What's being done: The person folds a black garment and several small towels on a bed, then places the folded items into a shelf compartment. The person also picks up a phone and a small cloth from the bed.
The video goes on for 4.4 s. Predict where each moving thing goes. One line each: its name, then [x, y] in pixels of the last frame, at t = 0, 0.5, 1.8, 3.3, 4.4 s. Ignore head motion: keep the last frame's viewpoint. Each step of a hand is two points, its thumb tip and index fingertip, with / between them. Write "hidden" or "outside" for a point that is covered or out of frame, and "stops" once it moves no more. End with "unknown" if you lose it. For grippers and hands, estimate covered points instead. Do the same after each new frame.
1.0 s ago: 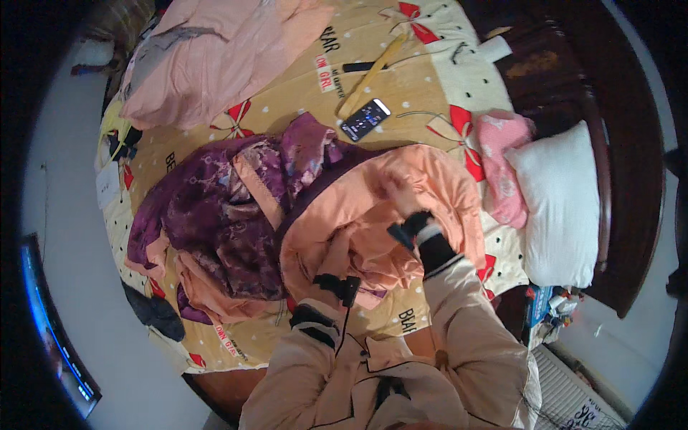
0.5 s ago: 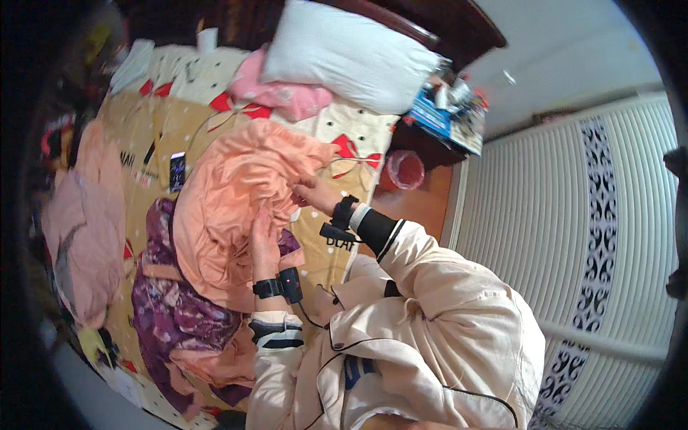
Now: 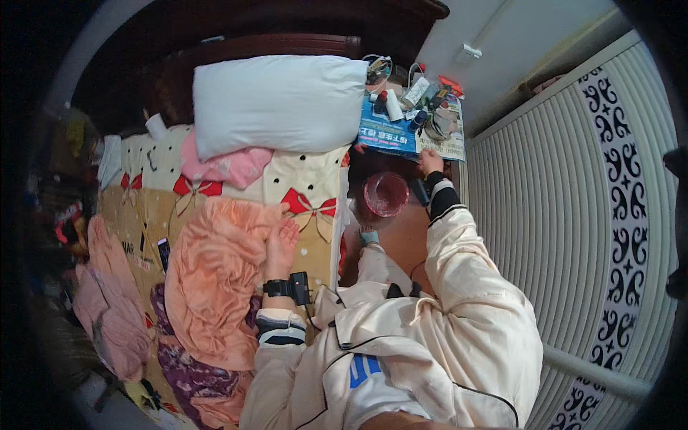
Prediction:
small grey cloth: [435, 129] [438, 125] [250, 282] [324, 273] outside
left hand: [279, 219]/[288, 217] [318, 162]/[323, 166] [240, 290]/[244, 277] [304, 289]/[309, 268] outside
right hand: [420, 149]/[420, 149] [432, 135]/[441, 127] [259, 268]/[256, 262] [326, 246]/[322, 246] outside

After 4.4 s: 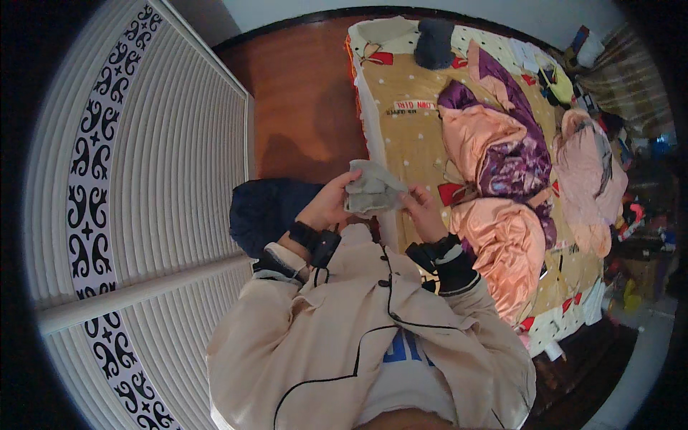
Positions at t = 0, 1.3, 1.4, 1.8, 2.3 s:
small grey cloth: [373, 188] [273, 4] outside outside outside
left hand: [357, 170]/[375, 174] [262, 0]/[271, 1] outside outside outside
right hand: [403, 194]/[400, 191] [280, 3]/[279, 5] outside outside outside

